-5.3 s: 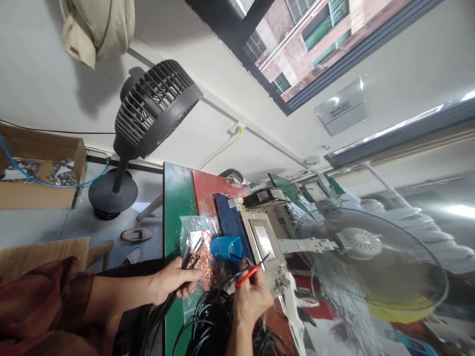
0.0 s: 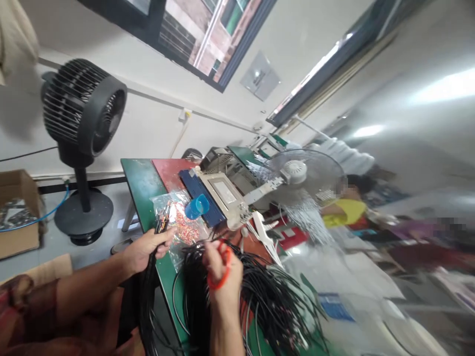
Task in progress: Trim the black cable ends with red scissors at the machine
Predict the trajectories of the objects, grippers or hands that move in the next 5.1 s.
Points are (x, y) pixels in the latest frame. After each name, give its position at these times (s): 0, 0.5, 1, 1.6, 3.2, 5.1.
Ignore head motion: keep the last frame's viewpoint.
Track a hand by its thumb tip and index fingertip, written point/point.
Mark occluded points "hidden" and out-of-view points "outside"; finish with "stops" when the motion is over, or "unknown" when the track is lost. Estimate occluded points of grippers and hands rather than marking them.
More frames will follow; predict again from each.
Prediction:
red-handled scissors: (222, 265) (212, 254) (204, 244) (204, 250) hidden (196, 256)
single black cable: (203, 259) (192, 253) (182, 248) (175, 257) (169, 251) (172, 260)
left hand: (180, 232)/(174, 241) (179, 238)/(183, 234) (181, 247)/(176, 248) (186, 246)/(184, 250) (185, 234)/(183, 232) (186, 248)/(182, 253)

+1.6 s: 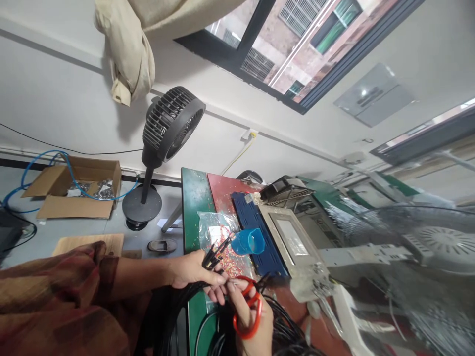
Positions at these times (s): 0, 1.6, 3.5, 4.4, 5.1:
red-handled scissors: (249, 301) hidden (238, 303) (239, 297) (237, 296)
bundle of black cables: (190, 289) (191, 278) (189, 289) stops
single black cable: (211, 288) (205, 277) (207, 290) (208, 284) (208, 285)
left hand: (229, 284)/(224, 286) (229, 266)/(225, 261) (228, 286)/(220, 288) (227, 279)/(224, 278) (228, 277)/(221, 279)

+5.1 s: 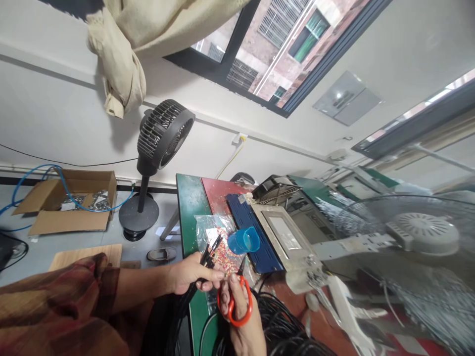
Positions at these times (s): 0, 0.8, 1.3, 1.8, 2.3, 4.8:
red-handled scissors: (237, 294) (237, 291) (238, 292) (237, 291) (238, 291) (271, 252)
single black cable: (208, 286) (208, 285) (207, 284) (207, 284) (207, 284) (250, 281)
left hand: (227, 275)/(220, 279) (226, 276)/(218, 278) (226, 276)/(219, 277) (225, 279)/(221, 278) (224, 274)/(218, 277) (223, 262)/(221, 274)
right hand: (231, 274)/(225, 297) (230, 273)/(225, 297) (229, 273)/(224, 297) (228, 272)/(224, 296) (227, 274)/(224, 294) (258, 242)/(260, 249)

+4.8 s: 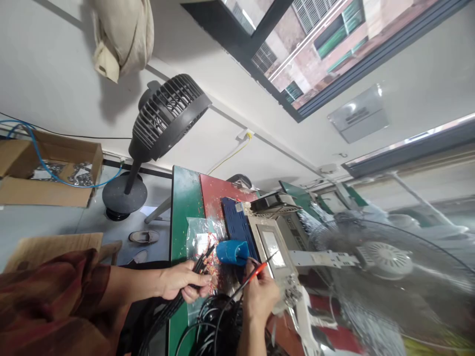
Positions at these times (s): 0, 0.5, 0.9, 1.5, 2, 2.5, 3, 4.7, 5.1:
red-handled scissors: (259, 269) (261, 272) (278, 271) (303, 268) (302, 267) (303, 266) (301, 264) (284, 279) (277, 277)
single black cable: (233, 294) (240, 291) (257, 295) (285, 300) (284, 298) (284, 297) (283, 296) (255, 295) (252, 294)
left hand: (213, 278)/(208, 289) (215, 285)/(214, 293) (214, 287)/(206, 295) (210, 296)/(202, 303) (208, 296)/(200, 301) (207, 294)/(199, 300) (207, 295)/(199, 299) (206, 292)/(193, 306) (207, 291)/(196, 304)

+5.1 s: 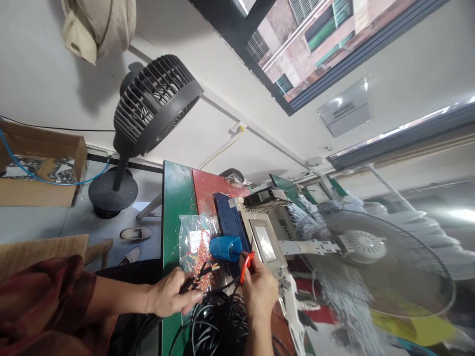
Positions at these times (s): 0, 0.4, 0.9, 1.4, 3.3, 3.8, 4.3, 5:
red-handled scissors: (269, 272) (263, 270) (290, 262) (287, 261) (212, 341) (216, 320) (212, 335) (203, 316)
bundle of black cables: (168, 302) (166, 303) (168, 300) (168, 300) outside outside outside outside
single black cable: (245, 290) (242, 289) (270, 290) (268, 288) (190, 320) (189, 311) (181, 313) (180, 314)
left hand: (200, 292)/(189, 306) (200, 292)/(187, 308) (200, 292)/(187, 308) (201, 293)/(187, 310) outside outside outside outside/(188, 355)

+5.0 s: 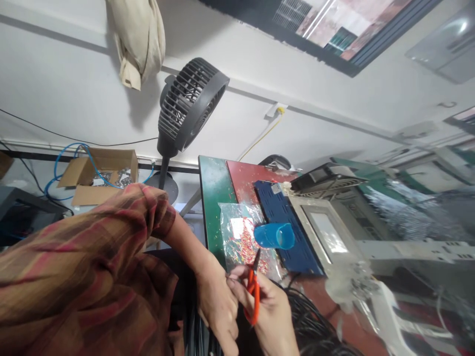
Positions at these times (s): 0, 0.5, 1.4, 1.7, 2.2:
red-handled scissors: (253, 286) (259, 288) (263, 292) (267, 302) (283, 302)
single black cable: (229, 281) (235, 289) (239, 296) (240, 296) (252, 288)
left hand: (230, 319)/(241, 312) (231, 329)/(249, 333) (244, 309)/(242, 292) (247, 296)/(237, 280) (249, 297)/(239, 278)
right hand: (228, 287)/(232, 276) (233, 289)/(238, 275) (237, 290)/(240, 281) (239, 299)/(244, 285) (258, 290)/(260, 283)

